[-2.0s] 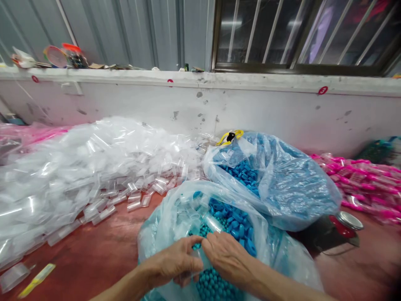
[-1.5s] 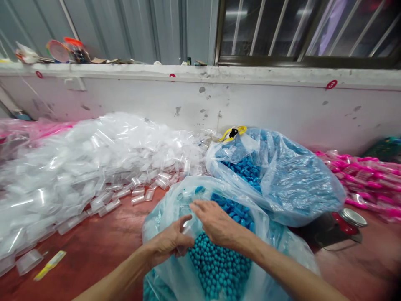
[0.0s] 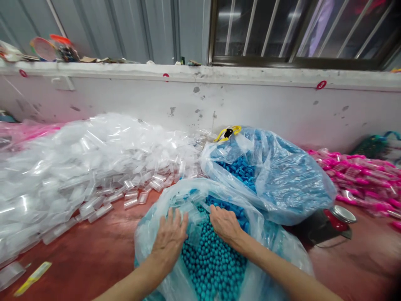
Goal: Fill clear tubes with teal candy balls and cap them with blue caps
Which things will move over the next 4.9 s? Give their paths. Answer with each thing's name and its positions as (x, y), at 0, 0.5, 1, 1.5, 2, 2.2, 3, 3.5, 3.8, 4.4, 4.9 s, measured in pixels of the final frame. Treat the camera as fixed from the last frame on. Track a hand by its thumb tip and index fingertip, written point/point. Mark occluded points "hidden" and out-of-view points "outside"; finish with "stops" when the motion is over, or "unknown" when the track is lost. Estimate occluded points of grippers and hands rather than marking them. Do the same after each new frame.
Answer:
clear plastic tube: (194, 235) (217, 225) hidden hidden hidden hidden (210, 257) (205, 249) (201, 249) (199, 252) (202, 256)
left hand: (180, 236)/(188, 219) (204, 233)/(210, 211) (203, 279)/(206, 277) (196, 269)/(200, 256) (224, 246)/(225, 243) (226, 251)/(225, 250) (216, 247)/(216, 251) (212, 245)/(210, 239) (209, 241)/(205, 241) (203, 240)/(202, 242) (207, 244)/(205, 247)
right hand: (215, 214)/(213, 214) (226, 223)/(225, 232) (219, 272)/(205, 253) (211, 224)/(206, 209) (226, 244)/(217, 235) (225, 241)/(219, 239) (221, 253)/(218, 254) (226, 261)/(220, 261) (225, 228)/(222, 233) (225, 235)/(225, 237) (217, 242)/(213, 234)

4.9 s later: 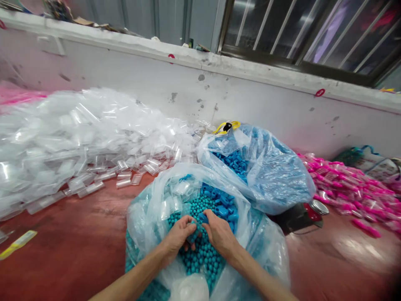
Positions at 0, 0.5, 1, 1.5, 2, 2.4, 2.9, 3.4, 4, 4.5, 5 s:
clear plastic tube: (193, 233) (197, 236) (197, 237) (197, 236) (199, 232) (166, 229) (120, 227) (68, 223) stops
blue cap: (202, 218) (201, 223) (200, 224) (201, 223) (200, 221) (199, 223) (146, 215) (71, 213) stops
left hand: (199, 223)/(197, 226) (201, 228)/(200, 219) (203, 226)/(200, 216) (203, 226)/(201, 218) (204, 227)/(203, 212) (207, 227)/(205, 224) (146, 218)/(148, 206) (195, 211)/(193, 208) (215, 222)/(211, 223) (212, 216)/(211, 215) (215, 215)/(209, 216)
right hand: (208, 224)/(205, 217) (205, 225)/(195, 226) (205, 227)/(197, 234) (209, 227)/(203, 219) (192, 259)/(200, 208) (194, 255)/(199, 207) (205, 229)/(203, 210) (232, 209)/(228, 206) (222, 215)/(224, 211) (224, 219)/(224, 215) (227, 217)/(224, 220)

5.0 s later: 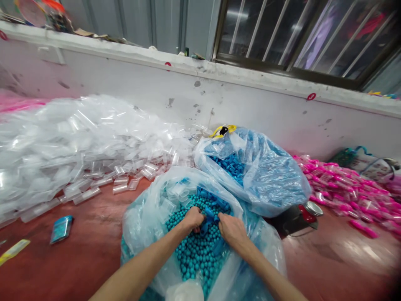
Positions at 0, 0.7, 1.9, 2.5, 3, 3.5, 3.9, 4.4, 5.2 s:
clear plastic tube: (198, 222) (194, 225) (178, 224) (183, 232) (188, 234) (192, 236) (193, 236) (194, 238) (197, 241)
blue cap: hidden hidden hidden (198, 222) (195, 221) (197, 223) (197, 223) (197, 225) (201, 230)
left hand: (210, 218)/(205, 220) (198, 221)/(197, 219) (183, 215)/(183, 215) (189, 224)/(188, 223) (195, 227)/(194, 221) (195, 227)/(196, 216) (199, 229)/(197, 215) (199, 229)/(199, 221) (203, 233)/(204, 221)
right hand: (222, 221)/(220, 224) (217, 216)/(213, 215) (192, 226)/(192, 229) (203, 223)/(203, 225) (201, 225)/(194, 223) (207, 225)/(203, 226) (204, 224)/(201, 230) (204, 231)/(201, 238) (208, 236)/(205, 242)

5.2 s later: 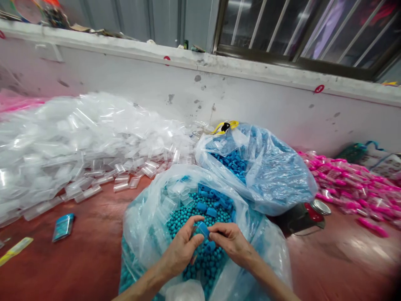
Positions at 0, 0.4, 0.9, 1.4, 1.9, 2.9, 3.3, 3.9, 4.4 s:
clear plastic tube: (198, 241) (204, 246) (202, 240) (198, 237) hidden hidden (74, 234) stops
blue cap: (202, 229) (208, 234) (204, 228) (201, 222) (197, 225) (103, 222) (89, 225) stops
left hand: (204, 233)/(205, 220) (209, 238)/(211, 226) (206, 230)/(206, 224) (201, 227)/(201, 212) (205, 229)/(203, 225) (108, 216)/(105, 202) (165, 215)/(171, 208) (191, 220)/(199, 214) (210, 237)/(204, 238)
right hand: (210, 235)/(207, 241) (214, 240)/(214, 247) (212, 233)/(207, 235) (197, 248)/(197, 217) (192, 258)/(197, 220) (191, 219)/(191, 216) (184, 205)/(182, 207) (202, 219)/(193, 210) (220, 240)/(212, 235)

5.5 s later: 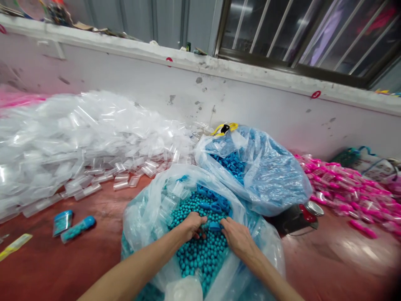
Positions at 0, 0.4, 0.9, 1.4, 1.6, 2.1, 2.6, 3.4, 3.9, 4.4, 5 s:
clear plastic tube: (202, 226) (199, 224) (196, 233) (199, 234) (199, 235) (196, 235) (199, 233) (195, 237) (154, 233) (112, 230) (112, 230)
blue cap: (215, 227) (213, 224) (201, 223) (203, 224) (202, 224) (200, 225) (202, 223) (196, 226) (158, 223) (119, 219) (119, 219)
clear plastic tube: hidden hidden hidden hidden hidden hidden hidden hidden hidden (189, 220) (192, 236)
left hand: (212, 217)/(206, 222) (201, 219)/(200, 221) (202, 226)/(199, 217) (205, 229)/(202, 217) (204, 227)/(203, 218) (203, 223)/(201, 216) (202, 228)/(199, 214) (200, 231)/(203, 225) (121, 211)/(121, 198) (189, 225)/(189, 218) (191, 231)/(191, 231)
right hand: (225, 229)/(222, 231) (223, 229)/(221, 233) (211, 235)/(203, 219) (210, 228)/(202, 229) (210, 231)/(202, 233) (208, 233)/(198, 226) (199, 240)/(199, 214) (188, 258)/(196, 220) (172, 229)/(168, 216) (188, 224)/(189, 230) (195, 241)/(197, 249)

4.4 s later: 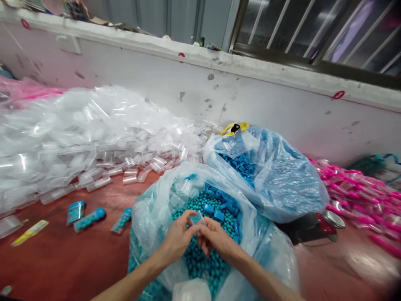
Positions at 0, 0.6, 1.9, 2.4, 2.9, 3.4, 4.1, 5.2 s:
clear plastic tube: (197, 220) (200, 237) hidden (211, 221) (206, 222) (203, 229) (194, 225) (206, 236)
blue cap: hidden hidden hidden (225, 218) (221, 220) (212, 238) (202, 248) hidden
blue cap: hidden hidden hidden hidden hidden hidden (208, 223) (219, 226)
left hand: (197, 225)/(198, 218) (199, 231)/(199, 231) (224, 224)/(219, 219) (213, 219)/(211, 215) (208, 216)/(205, 215) (208, 222)/(204, 221) (201, 216)/(196, 216) (210, 228)/(207, 228)
right hand: (196, 224)/(197, 230) (203, 242)/(205, 250) (231, 215)/(232, 216) (230, 224)/(224, 216) (223, 222)/(220, 216) (215, 242)/(212, 245) (216, 219)/(214, 224) (216, 235)/(211, 223)

